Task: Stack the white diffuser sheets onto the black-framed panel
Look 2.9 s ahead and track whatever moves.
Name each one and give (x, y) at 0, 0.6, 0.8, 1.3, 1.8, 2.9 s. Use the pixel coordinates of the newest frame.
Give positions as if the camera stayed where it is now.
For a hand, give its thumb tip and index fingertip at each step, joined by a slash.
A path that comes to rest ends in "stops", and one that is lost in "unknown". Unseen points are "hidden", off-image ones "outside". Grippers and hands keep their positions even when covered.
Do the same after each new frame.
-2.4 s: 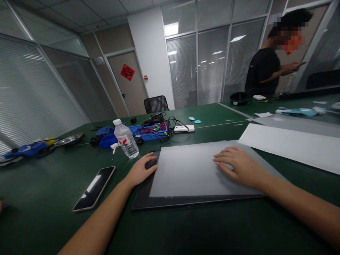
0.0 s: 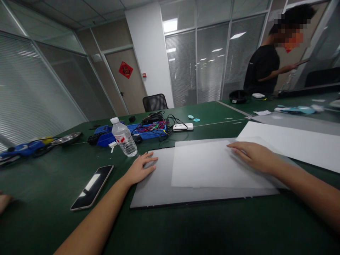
translucent whitish diffuser sheet: (229, 163) (207, 169) (201, 170) (199, 172) (199, 172) hidden
opaque white sheet: (299, 143) (299, 143) (299, 143) (299, 143) (304, 145) (203, 168)
right hand: (233, 151)/(228, 148) (225, 162)/(220, 158) (224, 166)/(215, 159) (247, 146)/(249, 129) (257, 139)/(260, 143) (228, 157)/(226, 153)

